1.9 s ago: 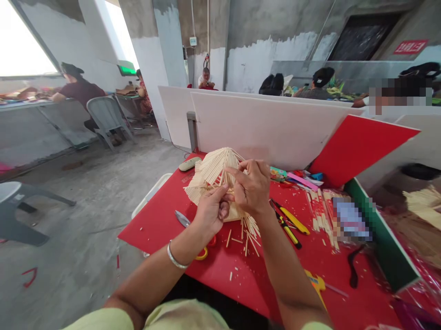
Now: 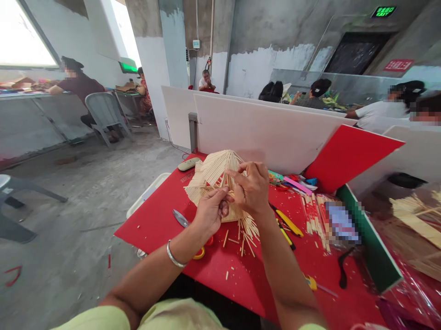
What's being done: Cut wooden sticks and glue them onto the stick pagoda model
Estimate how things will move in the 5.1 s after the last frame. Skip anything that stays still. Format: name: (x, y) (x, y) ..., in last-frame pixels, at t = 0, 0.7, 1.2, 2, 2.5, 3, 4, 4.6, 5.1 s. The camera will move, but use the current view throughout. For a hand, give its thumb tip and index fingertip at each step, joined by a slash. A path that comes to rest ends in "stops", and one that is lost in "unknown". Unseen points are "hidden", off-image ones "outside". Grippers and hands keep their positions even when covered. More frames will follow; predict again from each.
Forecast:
short wooden stick: (224, 183) (224, 183) (227, 194) (222, 243) (215, 242) (213, 238) (225, 242) (223, 232) (226, 232)
short wooden stick: hidden hidden hidden hidden hidden hidden (243, 243) (243, 240) (233, 236)
left hand: (229, 188)/(229, 192) (227, 189)/(228, 190) (227, 200)/(230, 195) (227, 246)/(228, 252) (215, 243)/(219, 246) (213, 241)/(216, 244) (226, 239)/(225, 243) (224, 234)/(226, 231) (227, 236)/(229, 233)
right hand: (238, 184)/(227, 172) (238, 183)/(227, 171) (239, 186)/(227, 169) (252, 242)/(252, 243) (245, 230)/(246, 233) (245, 225)/(245, 225) (246, 252)/(244, 253) (245, 248)/(246, 248) (235, 239)/(233, 241)

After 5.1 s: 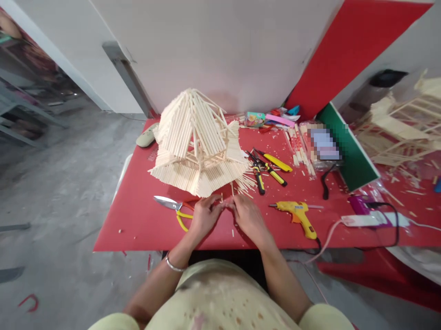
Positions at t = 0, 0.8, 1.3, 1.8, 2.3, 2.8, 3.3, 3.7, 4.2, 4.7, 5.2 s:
scissors with yellow and red handles: (179, 208) (179, 208) (179, 208) (179, 208) (179, 208) (179, 208) (178, 211) (173, 242) (165, 261) (170, 257) (168, 254)
short wooden stick: (220, 201) (220, 206) (230, 201) (220, 209) (218, 210) hidden hidden hidden hidden hidden hidden
short wooden stick: (229, 201) (231, 210) (234, 205) (223, 210) (220, 209) (168, 213) (130, 225) (118, 235) (70, 299) (95, 288) (106, 276)
left hand: (223, 204)/(225, 200) (221, 215)/(224, 215) (231, 210)/(231, 208) (225, 215)/(222, 218) (220, 213)/(221, 213) (168, 215)/(173, 216) (128, 230)/(138, 221) (115, 244)/(123, 231) (83, 308)/(87, 296) (105, 292)/(116, 292) (113, 279)/(115, 277)
right hand: (232, 203)/(231, 205) (238, 214)/(234, 203) (246, 218)/(239, 212) (249, 206)/(247, 197) (255, 182)/(267, 166) (189, 232)/(182, 223) (185, 219)/(181, 202) (159, 260)/(161, 229) (152, 283)/(145, 256) (167, 279)/(154, 251) (161, 273)/(155, 249)

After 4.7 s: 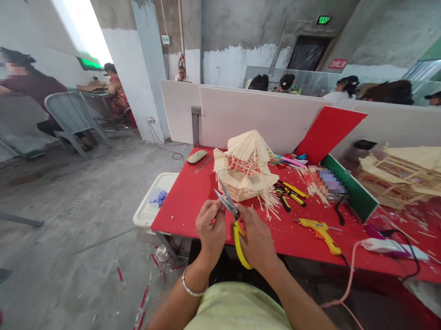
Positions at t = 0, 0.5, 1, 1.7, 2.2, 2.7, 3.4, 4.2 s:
short wooden stick: (220, 204) (215, 207) (211, 204) (216, 205) (216, 208) stops
left hand: (225, 207)/(231, 208) (216, 212)/(223, 206) (210, 210)/(213, 203) (216, 206)/(217, 204) (220, 209)/(221, 211) (220, 213)/(225, 217) (218, 207)/(215, 206) (219, 210)/(215, 211)
right hand: (240, 227)/(234, 206) (234, 225)/(229, 210) (228, 226)/(224, 210) (232, 229)/(225, 214) (236, 229)/(231, 211) (236, 229)/(231, 215) (238, 230)/(237, 213) (239, 231)/(236, 214)

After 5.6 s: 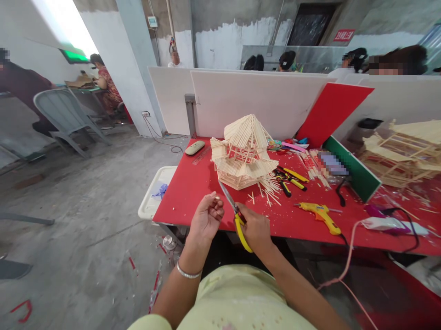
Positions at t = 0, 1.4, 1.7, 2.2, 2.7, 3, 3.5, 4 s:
scissors with yellow and red handles: (237, 214) (244, 192) stops
short wooden stick: (217, 197) (259, 144) (259, 142) stops
left hand: (214, 195)/(212, 198) (259, 142)/(258, 152) (261, 139)/(257, 154) (259, 141)/(258, 152) stops
right hand: (237, 215)/(237, 203) (264, 147)/(263, 144) (263, 146)/(260, 145) (263, 145)/(259, 138) stops

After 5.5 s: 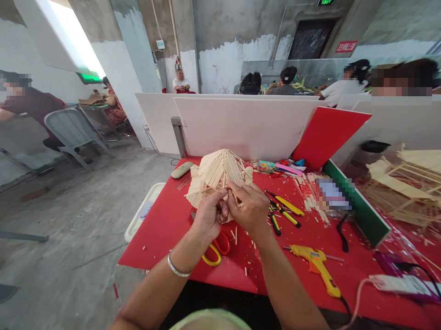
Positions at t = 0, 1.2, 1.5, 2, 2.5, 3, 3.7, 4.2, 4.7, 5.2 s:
short wooden stick: (226, 187) (226, 188) (227, 188) (227, 188) (227, 192) (238, 223) (244, 236) (241, 231) stops
left hand: (226, 190)/(227, 199) (226, 194)/(231, 190) (226, 195)/(231, 190) (226, 190)/(228, 193) (231, 193)/(231, 195) (240, 224)/(239, 224) (247, 245)/(244, 243) (240, 240)/(243, 233) (238, 233)/(240, 228) (237, 233)/(239, 231)
right hand: (231, 194)/(228, 181) (232, 197)/(227, 184) (232, 198)/(228, 185) (233, 197)/(228, 185) (232, 205)/(229, 188) (247, 231)/(240, 221) (250, 240)/(244, 242) (270, 226)/(270, 227) (268, 216)/(267, 219) (264, 224)/(262, 224)

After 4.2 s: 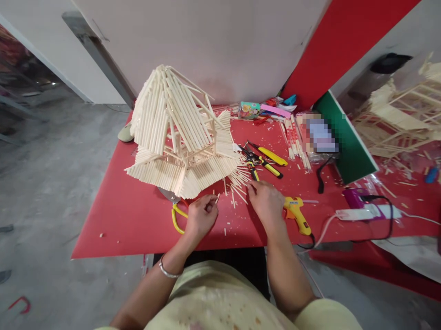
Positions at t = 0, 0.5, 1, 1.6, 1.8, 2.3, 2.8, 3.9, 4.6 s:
short wooden stick: (217, 198) (215, 195) (216, 196) (219, 199) (219, 205) (221, 228) (216, 253) (183, 246) hidden
short wooden stick: hidden hidden (240, 185) (229, 203) (233, 207) (227, 222) (221, 245) (187, 246) (132, 242)
left hand: (217, 208)/(220, 200) (214, 201)/(216, 194) (213, 201)/(215, 197) (217, 204)/(218, 199) (222, 214)/(220, 206) (222, 238)/(222, 230) (215, 262)/(220, 258) (185, 253)/(190, 249) (129, 249)/(137, 237)
right hand: (251, 185)/(251, 185) (250, 174)/(248, 177) (244, 184)/(242, 184) (230, 213)/(227, 204) (232, 216)/(230, 209) (226, 231)/(223, 222) (220, 260)/(218, 246) (187, 251)/(186, 244) (166, 235)/(171, 206)

